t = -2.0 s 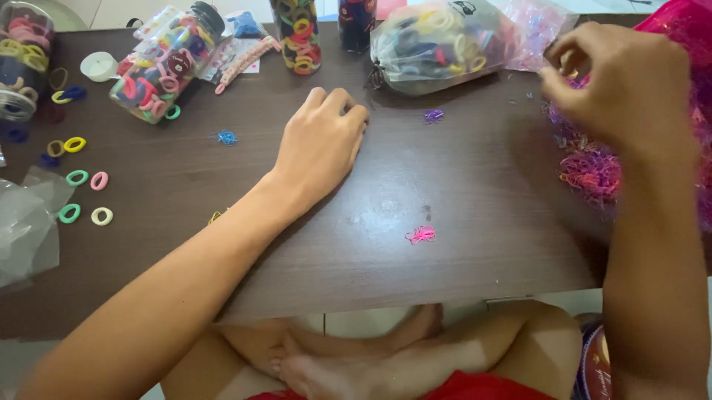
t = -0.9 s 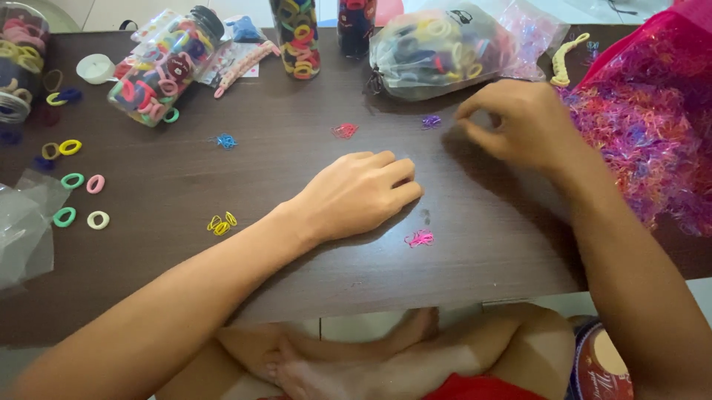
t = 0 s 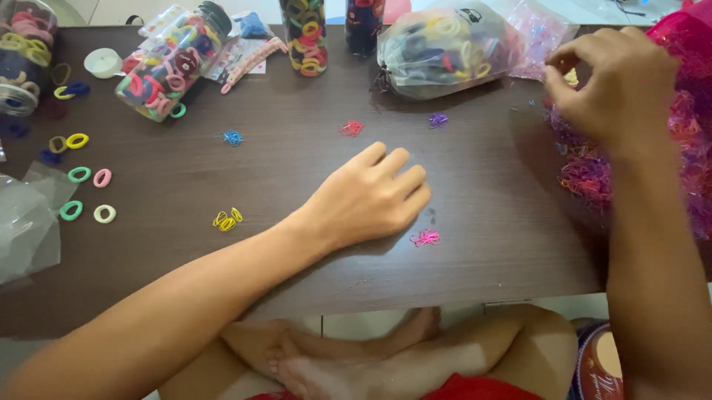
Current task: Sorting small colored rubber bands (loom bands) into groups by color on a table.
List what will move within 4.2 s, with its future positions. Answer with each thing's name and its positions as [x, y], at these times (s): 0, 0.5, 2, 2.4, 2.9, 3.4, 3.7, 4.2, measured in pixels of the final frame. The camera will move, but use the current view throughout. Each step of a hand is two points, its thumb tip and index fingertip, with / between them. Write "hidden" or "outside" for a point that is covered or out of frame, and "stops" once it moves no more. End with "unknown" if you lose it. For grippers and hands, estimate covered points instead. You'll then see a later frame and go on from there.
yellow rubber band: hidden hidden hidden [426, 175] [426, 172] [330, 93] [234, 189] [223, 215]
left hand: [413, 186]/[404, 190] [459, 288]/[470, 293] [428, 190]/[430, 177] [423, 175]/[412, 170] [421, 173]/[415, 170] [316, 91]/[311, 94] [221, 196]/[220, 190] [210, 220]/[214, 212]
right hand: [558, 58]/[557, 58] [567, 93]/[562, 85] [470, 146]/[461, 141] [432, 180]/[432, 174] [431, 183]/[429, 175] [435, 179]/[430, 173] [436, 175]/[429, 170] [505, 118]/[494, 100]

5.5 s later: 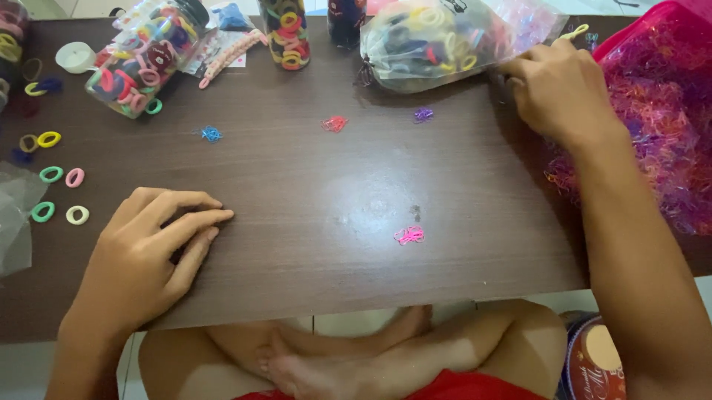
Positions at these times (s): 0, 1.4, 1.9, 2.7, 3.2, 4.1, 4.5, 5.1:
left hand: [211, 232]/[225, 215] [213, 232]/[223, 212] [211, 225]/[211, 206] [423, 331]/[430, 333] [410, 385]/[400, 376] [411, 370]/[405, 363] [417, 375]/[417, 353] [416, 372]/[408, 367]
right hand: [517, 73]/[499, 63] [534, 87]/[535, 80] [513, 86]/[509, 76] [583, 21]/[590, 13] [569, 53]/[559, 44] [542, 76]/[557, 72] [501, 135]/[500, 122] [506, 138]/[501, 127]

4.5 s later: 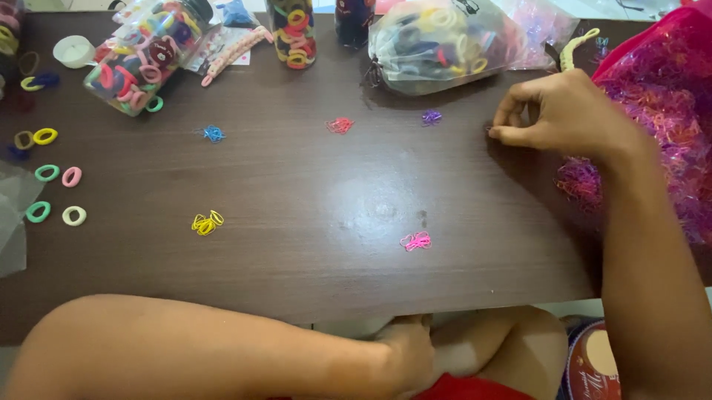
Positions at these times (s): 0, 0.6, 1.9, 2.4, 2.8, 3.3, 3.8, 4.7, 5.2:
pink rubber band: [488, 132] [490, 134] [447, 225] [419, 231] hidden hidden hidden hidden hidden
blue rubber band: hidden hidden hidden hidden hidden [510, 106] hidden hidden [210, 122]
left hand: [414, 377]/[414, 355] [413, 374]/[405, 369] [414, 376]/[411, 366] [416, 377]/[413, 368] [419, 375]/[409, 369] [412, 366]/[402, 362] [534, 323]/[531, 327] [236, 105]/[242, 90] [187, 125]/[194, 117]
right hand: [502, 137]/[502, 124] [507, 139]/[503, 129] [450, 232]/[442, 227] [427, 234]/[414, 231] [571, 96]/[568, 86] [541, 98]/[547, 89] [499, 100]/[510, 91] [430, 131]/[428, 99] [428, 138]/[424, 107]

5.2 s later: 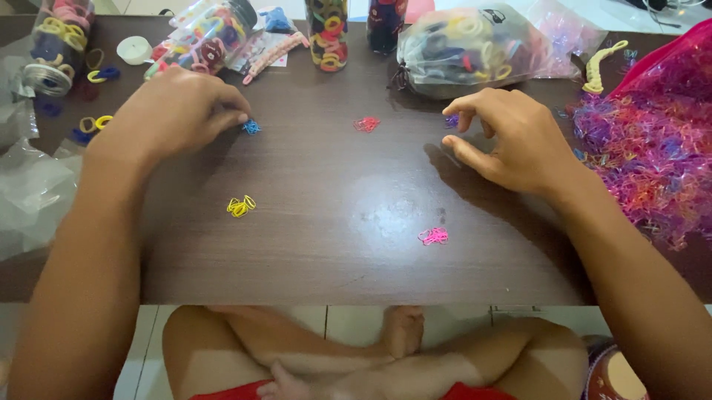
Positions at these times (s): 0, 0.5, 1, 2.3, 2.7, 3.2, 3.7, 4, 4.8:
red rubber band: hidden hidden hidden hidden hidden [530, 121] [534, 129] [533, 130] [363, 127]
left hand: [233, 118]/[239, 111] [254, 132]/[245, 108] [257, 120]/[249, 91] [275, 102]/[268, 83] [285, 105]/[280, 85] [286, 109]/[281, 87] [287, 110]/[285, 89] [289, 112]/[286, 91] [324, 144]/[328, 124]
right hand: [452, 140]/[451, 110] [499, 100]/[498, 71] [594, 111]/[572, 101] [585, 98]/[588, 96] [547, 109]/[554, 107] [545, 129]/[543, 112] [551, 136]/[547, 116] [546, 136]/[544, 115] [377, 127]/[371, 127]

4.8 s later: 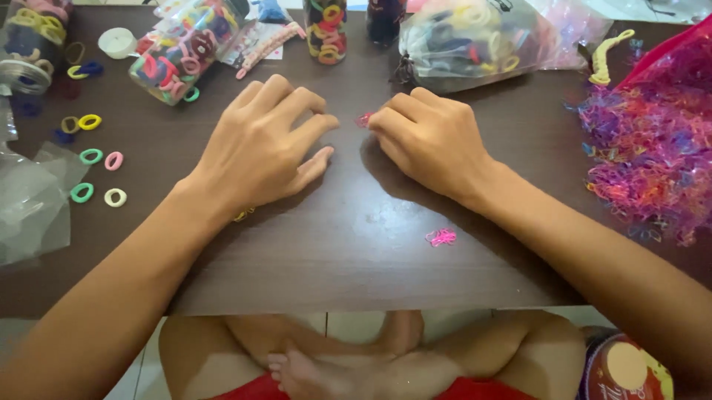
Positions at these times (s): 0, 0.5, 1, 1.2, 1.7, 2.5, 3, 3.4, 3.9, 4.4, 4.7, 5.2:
purple rubber band: hidden hidden hidden hidden hidden hidden hidden [549, 139] [551, 138] [467, 129] [466, 119] hidden
small tangle of blue rubber bands: [571, 108] [571, 108] [571, 108] [571, 108] [571, 108] [567, 113] [546, 129] [537, 142] stops
left hand: [327, 141]/[331, 120] [329, 144]/[330, 125] [325, 146]/[327, 131] [328, 146]/[331, 134] [434, 199]/[430, 186] [437, 194]/[433, 190] [437, 194]/[432, 191] [437, 195]/[433, 191] [437, 197]/[433, 193] [440, 194]/[438, 183] stops
right hand: [381, 123]/[376, 122] [401, 106]/[395, 96] [608, 2]/[622, 13] [599, 90]/[591, 85] [603, 117]/[583, 110] [589, 120]/[580, 110] [569, 134]/[559, 126] [570, 146]/[551, 129] [567, 143]/[561, 134] [479, 127]/[481, 122] [481, 113]/[487, 111] [498, 100]/[498, 87]

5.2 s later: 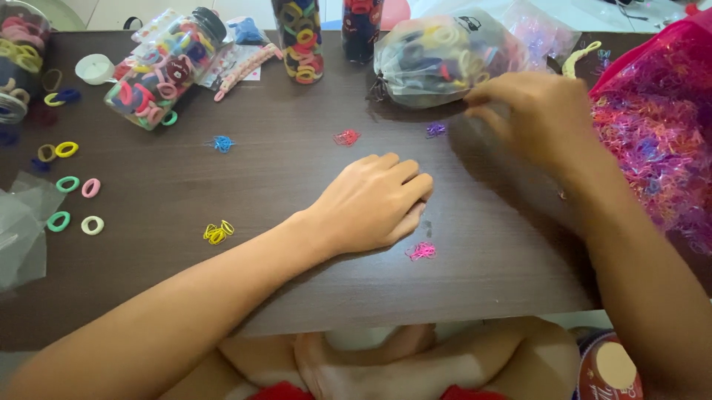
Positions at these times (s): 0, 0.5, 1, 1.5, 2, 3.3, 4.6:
yellow rubber band: hidden hidden hidden hidden hidden [428, 165] [218, 222]
left hand: [419, 200]/[416, 193] [419, 199]/[417, 192] [418, 200]/[415, 192] [417, 201]/[414, 194] [417, 199]/[414, 193] [432, 173]/[428, 150] [211, 228]/[211, 221]
right hand: [475, 107]/[475, 94] [588, 91]/[586, 82] [556, 119]/[569, 107] [552, 91]/[553, 85] [549, 93]/[555, 80] [433, 169]/[425, 163] [433, 161]/[427, 150]

